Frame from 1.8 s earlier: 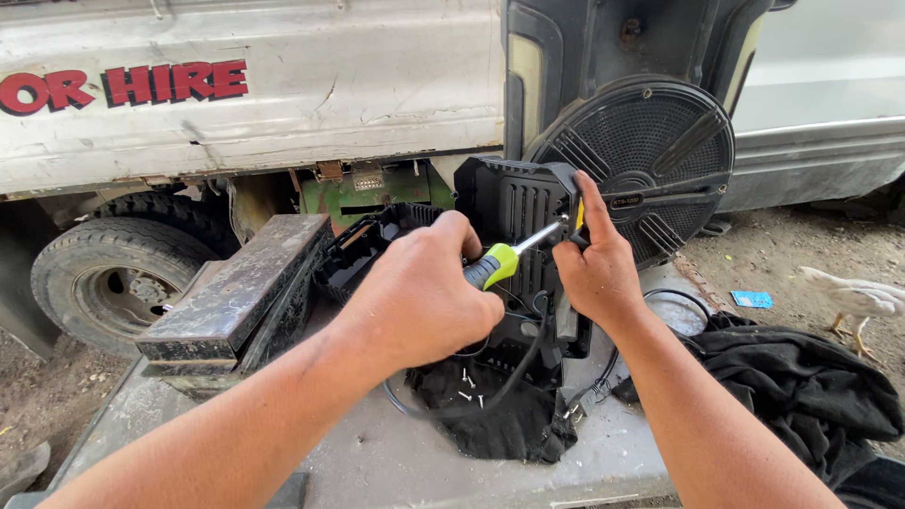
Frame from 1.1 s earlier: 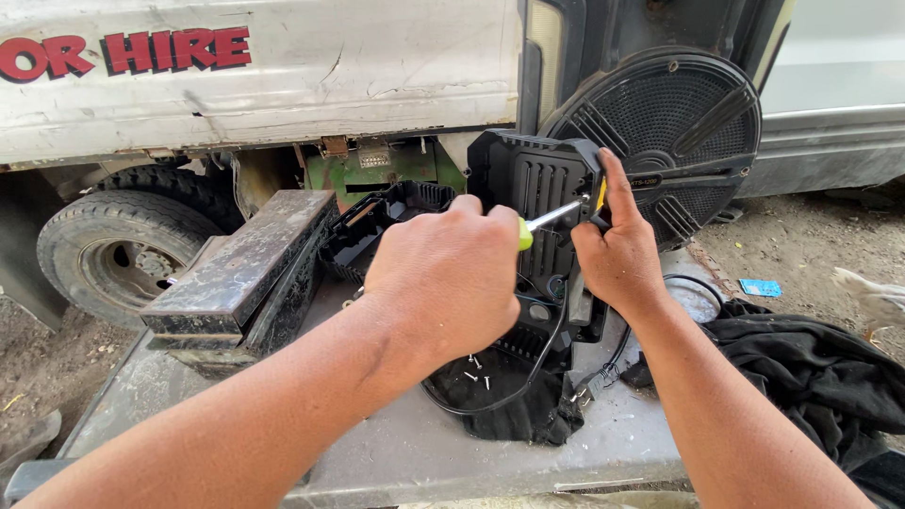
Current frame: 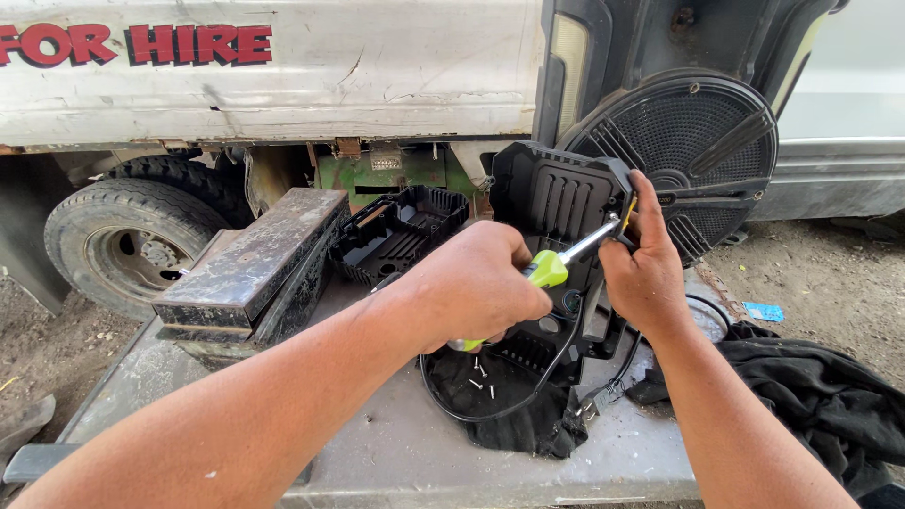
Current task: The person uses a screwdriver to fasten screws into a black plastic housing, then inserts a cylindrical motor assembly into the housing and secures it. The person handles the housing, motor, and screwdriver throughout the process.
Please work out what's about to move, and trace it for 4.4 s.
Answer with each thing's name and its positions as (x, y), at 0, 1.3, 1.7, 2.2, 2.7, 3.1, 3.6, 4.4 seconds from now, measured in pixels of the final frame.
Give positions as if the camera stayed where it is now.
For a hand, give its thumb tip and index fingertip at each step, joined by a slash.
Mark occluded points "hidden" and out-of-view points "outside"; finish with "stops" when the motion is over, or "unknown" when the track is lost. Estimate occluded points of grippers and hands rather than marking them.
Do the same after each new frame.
green-handled screwdriver: (544, 270) (569, 225) (559, 296) (563, 302) (612, 298) (558, 263) (592, 252) (596, 258)
black plastic housing half with handle: (563, 247) (576, 254) (560, 257) (545, 251) (551, 256) (547, 237) (550, 246) (554, 245)
left hand: (537, 307)/(531, 298) (601, 232)/(600, 237) (561, 320)/(560, 294) (563, 313)/(563, 297) (630, 354)/(624, 289) (565, 309)/(540, 257) (602, 301)/(578, 246) (606, 310)/(585, 255)
right hand: (610, 243)/(641, 169) (621, 257)/(649, 182) (618, 245)/(647, 169) (606, 246)/(581, 231) (607, 255)/(596, 235) (613, 239)/(662, 156) (616, 234)/(629, 164) (619, 239)/(634, 164)

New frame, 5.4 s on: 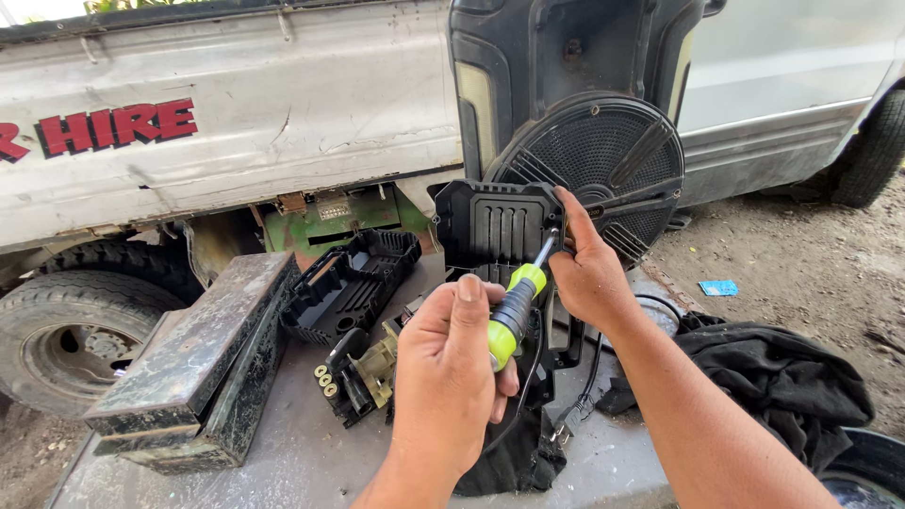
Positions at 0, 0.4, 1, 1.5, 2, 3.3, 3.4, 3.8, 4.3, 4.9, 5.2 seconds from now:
green-handled screwdriver: (525, 287) (515, 285) (524, 268) (542, 245) (524, 271) (513, 275) (510, 272) (497, 278) (522, 276) (524, 269) (514, 280)
black plastic housing half with handle: (502, 273) (501, 263) (504, 245) (518, 228) (530, 285) (523, 257) (519, 253) (522, 283) (517, 252) (514, 245) (517, 254)
left hand: (468, 285)/(505, 305) (517, 330)/(500, 304) (519, 321)/(510, 290) (491, 320)/(496, 280) (505, 288)/(489, 292) (483, 350)/(477, 290) (497, 342)/(491, 311) (485, 281)/(490, 292) (500, 339)/(481, 311) (494, 341)/(481, 307) (503, 293)/(499, 304)
right hand: (560, 255)/(561, 186) (556, 252)/(558, 184) (563, 253)/(562, 180) (565, 254)/(571, 182) (574, 256)/(585, 188) (551, 262)/(560, 181) (552, 263)/(561, 183) stops

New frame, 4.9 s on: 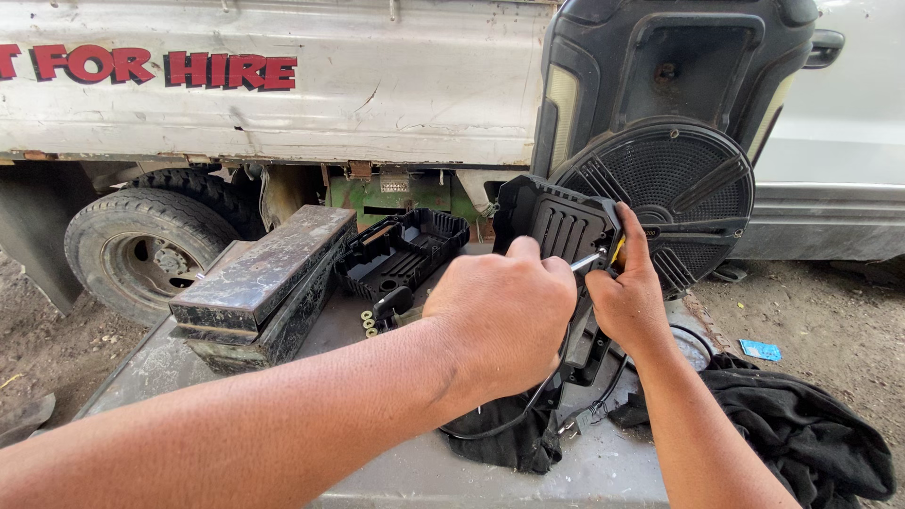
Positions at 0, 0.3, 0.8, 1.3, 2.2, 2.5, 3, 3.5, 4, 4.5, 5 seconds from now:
green-handled screwdriver: (577, 266) (565, 274) (566, 270) (555, 273) (568, 259) (561, 264) (561, 261) (575, 266) (570, 258) (550, 243) (545, 235)
black plastic housing half with handle: (563, 252) (564, 260) (567, 250) (565, 284) (570, 286) (567, 289) (570, 289) (578, 289) (578, 289) (554, 286) (557, 289)
left hand: (537, 323)/(530, 292) (554, 283)/(545, 294) (532, 325)/(534, 297) (536, 298)/(522, 254) (537, 299)/(540, 259) (557, 248)/(527, 260) (555, 269)/(526, 253) (555, 295)/(550, 255) (560, 263)/(548, 241) (523, 190)/(499, 229) (505, 259)/(510, 243)
right hand: (597, 278)/(625, 205) (601, 277)/(627, 203) (600, 277)/(628, 204) (603, 275)/(630, 202) (607, 278)/(634, 204) (607, 279)/(634, 207) (609, 277)/(639, 206) (611, 275)/(642, 204) (611, 279)/(644, 208) (611, 275)/(642, 207) (613, 260)/(623, 240)

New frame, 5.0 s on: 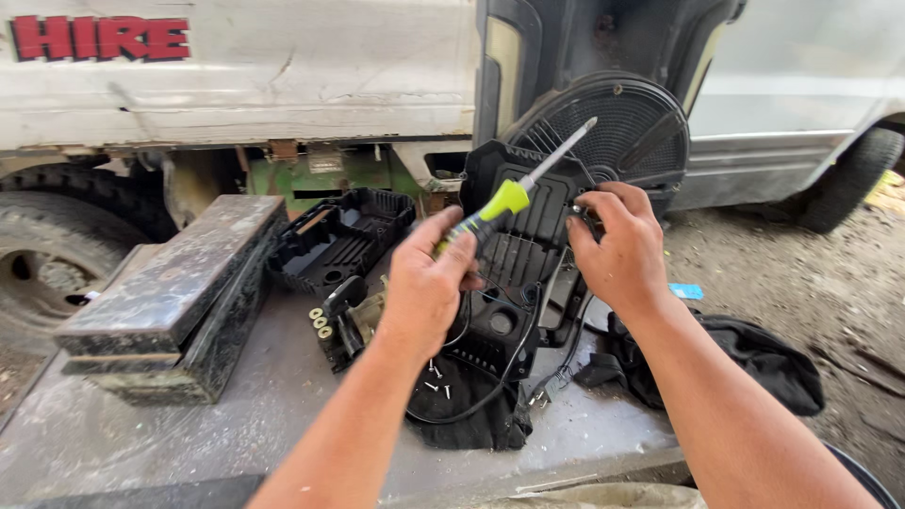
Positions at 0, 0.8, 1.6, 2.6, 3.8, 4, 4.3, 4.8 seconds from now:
green-handled screwdriver: (506, 201) (484, 216) (454, 226) (527, 147) (435, 326) (431, 341) (424, 357) (419, 354)
small black plastic part: hidden hidden hidden hidden (477, 340) (468, 352) (463, 365) (460, 361)
left hand: (466, 231)/(469, 213) (473, 256)/(449, 237) (471, 246)/(448, 239) (525, 175)/(509, 156) (469, 344)/(468, 341) (463, 357)/(464, 355) (456, 370)/(458, 371) (454, 367)/(457, 368)
right hand: (576, 222)/(584, 200) (572, 207)/(570, 198) (577, 209)/(573, 198) (569, 219)/(571, 212) (487, 339)/(481, 336) (479, 354)/(475, 349) (473, 365)/(464, 355) (471, 359)/(464, 353)

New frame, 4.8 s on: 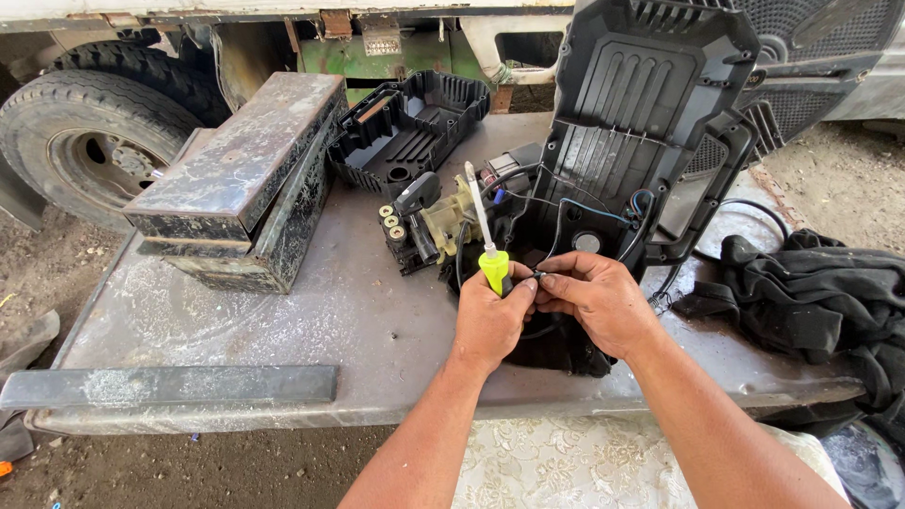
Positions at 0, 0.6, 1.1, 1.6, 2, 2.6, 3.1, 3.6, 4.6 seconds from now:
green-handled screwdriver: (493, 266) (483, 255) (488, 262) (475, 255) (496, 258) (492, 250) (481, 250) (481, 250) (473, 263)
small black plastic part: (539, 276) (523, 276) (517, 271) (505, 262) (517, 268) (519, 257) (509, 256) (513, 256) (516, 271)
left hand: (532, 282)/(536, 283) (507, 267)/(496, 266) (514, 274)/(512, 276) (502, 269)/(503, 268) (517, 272)/(516, 275) (520, 261)/(521, 261) (510, 260)/(508, 259) (511, 260)/(510, 258) (504, 270)/(505, 270)
right hand: (551, 275)/(542, 269) (533, 278)/(529, 274) (528, 273)/(516, 263) (528, 308)/(531, 304) (535, 313)/(534, 310) (533, 260)/(524, 252) (530, 269)/(526, 263) (524, 277)/(519, 267) (523, 282)/(520, 271)

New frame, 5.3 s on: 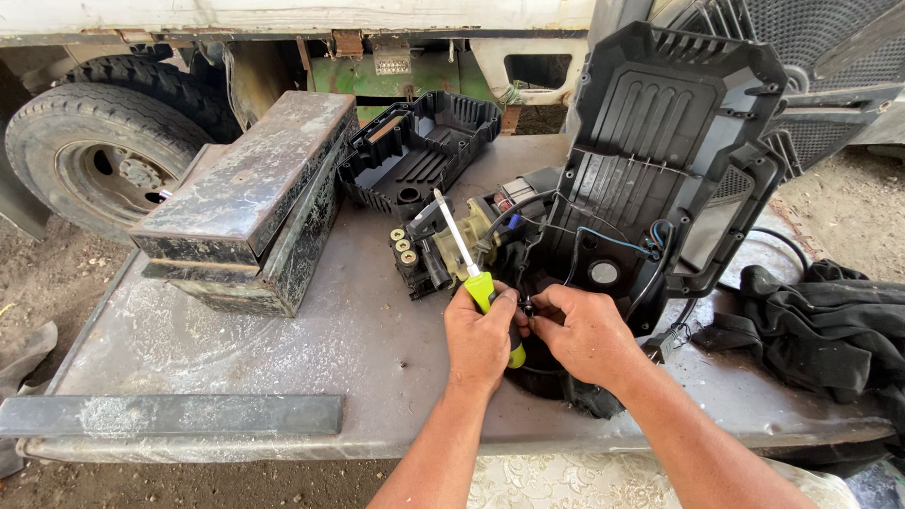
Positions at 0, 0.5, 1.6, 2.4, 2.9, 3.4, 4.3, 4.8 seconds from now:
green-handled screwdriver: (479, 288) (491, 288) (488, 287) (482, 269) (477, 293) (462, 290) (517, 263) (497, 255)
left hand: (512, 291)/(512, 292) (525, 300)/(520, 294) (520, 296)/(518, 297) (503, 278)/(497, 275) (484, 316)/(461, 283) (477, 310)/(439, 271) (546, 291)/(549, 286) (528, 277)/(529, 275)
right hand: (534, 318)/(534, 308) (532, 315)/(528, 303) (534, 310)/(528, 299) (541, 333)/(545, 315) (586, 297)/(596, 277) (561, 282)/(559, 276) (592, 264)/(580, 263) (569, 284)/(572, 266)

